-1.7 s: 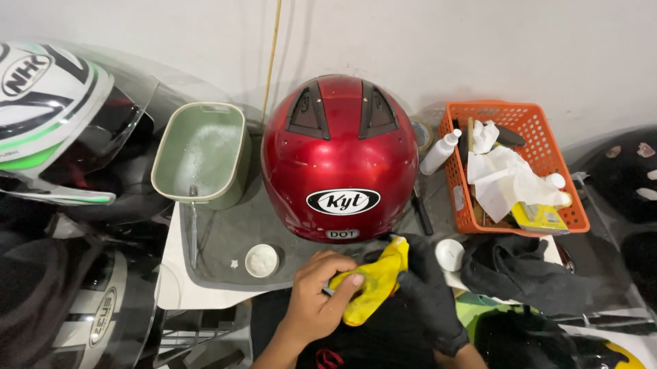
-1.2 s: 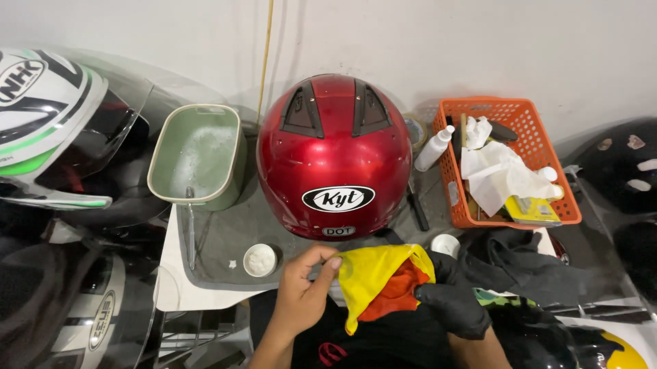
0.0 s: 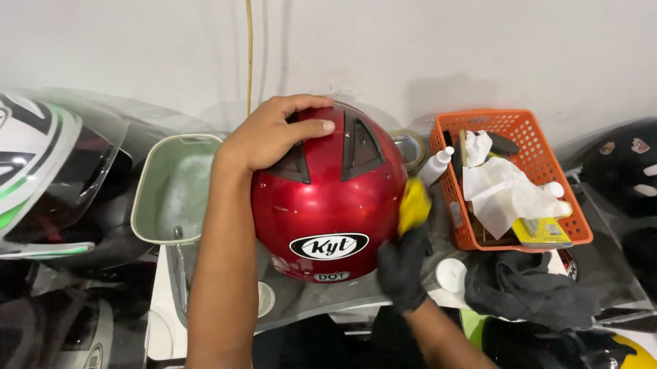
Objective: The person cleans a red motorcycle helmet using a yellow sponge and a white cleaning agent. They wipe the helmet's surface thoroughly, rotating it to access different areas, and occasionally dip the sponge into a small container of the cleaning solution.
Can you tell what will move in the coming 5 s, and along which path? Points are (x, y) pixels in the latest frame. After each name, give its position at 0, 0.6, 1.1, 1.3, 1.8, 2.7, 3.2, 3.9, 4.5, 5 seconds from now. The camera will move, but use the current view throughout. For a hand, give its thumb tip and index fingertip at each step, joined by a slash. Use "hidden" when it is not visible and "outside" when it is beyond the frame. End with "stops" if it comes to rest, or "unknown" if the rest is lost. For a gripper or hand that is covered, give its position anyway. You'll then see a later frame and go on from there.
yellow and orange cloth: (414, 206) (404, 196) (399, 202) (345, 271) (349, 210) (360, 227) (349, 254) (321, 225) (326, 196) (366, 231)
left hand: (329, 125)/(336, 107) (331, 126)/(335, 108) (331, 128)/(334, 107) (333, 124)/(335, 108) (334, 117)/(335, 108) (337, 117)/(338, 110) (335, 116)/(338, 114) stops
right hand: (379, 245)/(403, 209) (362, 272)/(399, 206) (350, 268)/(391, 214) (317, 322)/(333, 275) (314, 303)/(342, 233) (331, 298)/(348, 242) (334, 316)/(334, 272) (306, 306)/(292, 242) (315, 281)/(301, 221) (374, 261)/(377, 245)

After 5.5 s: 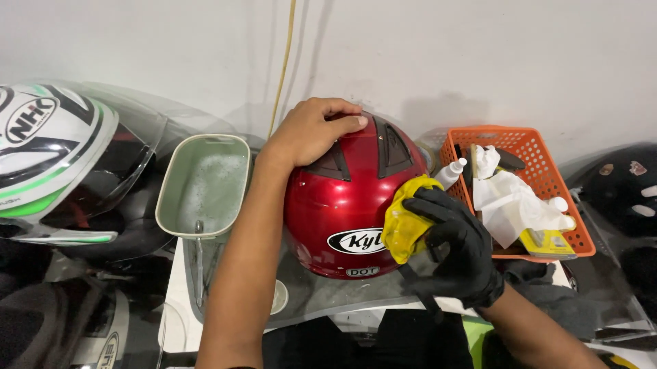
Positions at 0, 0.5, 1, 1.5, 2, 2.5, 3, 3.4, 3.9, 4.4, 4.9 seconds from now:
yellow and orange cloth: (408, 216) (425, 220) (435, 268) (419, 220) (449, 231) (420, 198) (406, 218) (405, 216) (419, 177) (412, 176) (405, 200)
right hand: (392, 272)/(417, 235) (424, 261)/(426, 249) (441, 255)/(434, 247) (397, 203)/(403, 182) (414, 210)/(424, 193) (429, 200)/(431, 177) (357, 282)/(371, 224) (346, 292)/(369, 228) (364, 242)/(402, 179) (360, 248)/(395, 180) (353, 264)/(382, 204)

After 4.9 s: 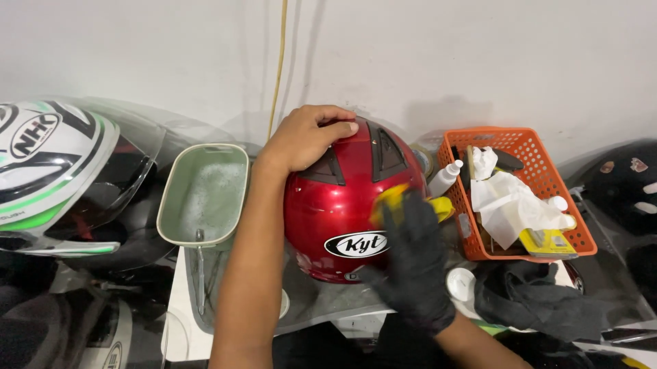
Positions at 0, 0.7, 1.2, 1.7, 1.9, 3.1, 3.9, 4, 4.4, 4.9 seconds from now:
yellow and orange cloth: (401, 203) (406, 211) (390, 189) (362, 173) (387, 198) (379, 183) (401, 220) (403, 223) (420, 304) (422, 337)
left hand: (354, 126)/(358, 122) (348, 121)/(357, 121) (345, 120)/(358, 120) (345, 117)/(358, 119) (346, 119)/(358, 120) (347, 118)/(359, 123) (333, 103)/(343, 108) (296, 98)/(308, 97) (270, 294)/(253, 267) (294, 310)/(270, 285)
right hand: (352, 268)/(379, 207) (340, 305)/(356, 225) (335, 310)/(320, 226) (305, 297)/(288, 208) (339, 324)/(318, 240) (346, 313)/(317, 228) (391, 260)/(375, 242) (402, 253)/(387, 239) (439, 278)/(435, 253) (445, 315)/(442, 310)

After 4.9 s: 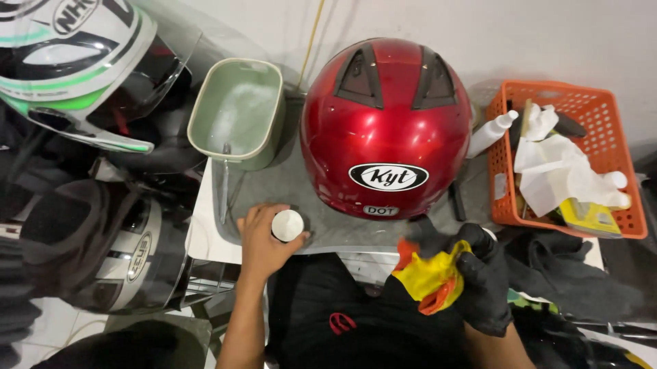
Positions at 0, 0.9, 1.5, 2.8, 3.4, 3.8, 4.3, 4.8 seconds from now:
red motorcycle helmet: (386, 130) (386, 130) (386, 130) (383, 131) (395, 137) (404, 136) (413, 129) (414, 126)
yellow and orange cloth: (431, 275) (389, 237) (365, 256) (454, 218) (503, 124) (512, 132) (460, 186) (465, 177)
small white jar of cleaning paste: (287, 225) (341, 259) (343, 256) (280, 213) (280, 213) (280, 213) hidden hidden
left hand: (308, 235)/(288, 208) (346, 267)/(348, 230) (345, 264)/(353, 233) (287, 112)/(306, 95) (359, 208)/(317, 171) (374, 117)/(377, 60) (449, 93)/(463, 56) (449, 91)/(462, 55)
right hand: (461, 258)/(458, 254) (368, 267)/(356, 251) (370, 274)/(350, 256) (488, 201)/(492, 189) (510, 103)/(513, 94) (531, 106)/(534, 95) (445, 186)/(460, 165) (452, 182)/(453, 164)

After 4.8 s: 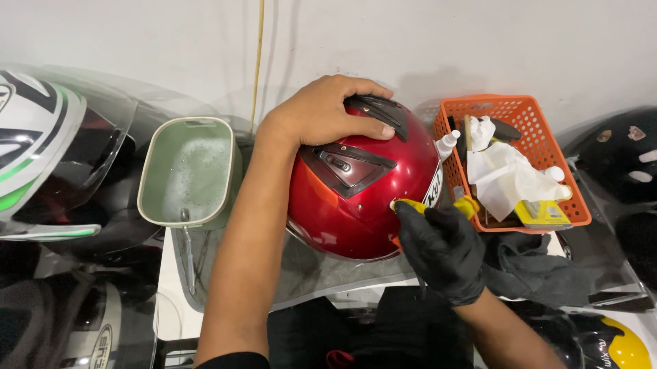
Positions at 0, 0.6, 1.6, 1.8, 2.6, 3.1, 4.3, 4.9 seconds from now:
yellow and orange cloth: (423, 209) (420, 210) (405, 219) (407, 221) (432, 195) (436, 187) (424, 192) (416, 202)
right hand: (413, 215)/(409, 199) (406, 216)/(407, 206) (405, 211)/(400, 204) (401, 224)/(393, 216) (417, 202)/(414, 189) (415, 200)/(416, 187) (408, 207)/(419, 200) (406, 215)/(412, 205)

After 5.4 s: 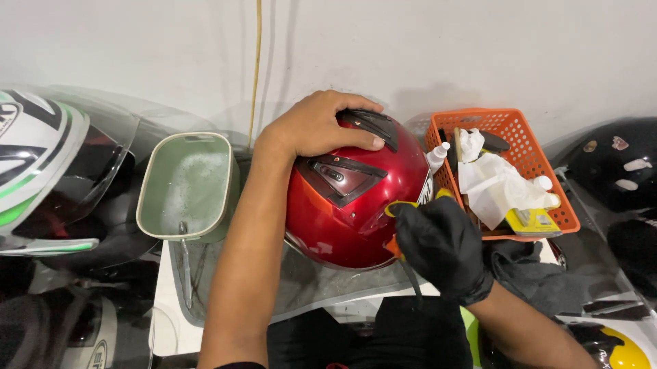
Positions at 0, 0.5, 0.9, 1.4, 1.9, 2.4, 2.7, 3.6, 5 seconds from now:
yellow and orange cloth: (408, 207) (408, 207) (411, 202) (408, 203) (407, 201) (406, 203) (404, 216) (405, 204) (423, 218)
right hand: (398, 225)/(400, 215) (404, 218)/(396, 205) (405, 220)/(396, 209) (403, 222)/(399, 208) (396, 230)/(397, 213) (395, 221)/(394, 204) (395, 230)/(395, 212) (402, 208)/(403, 195) (389, 263)/(364, 260)

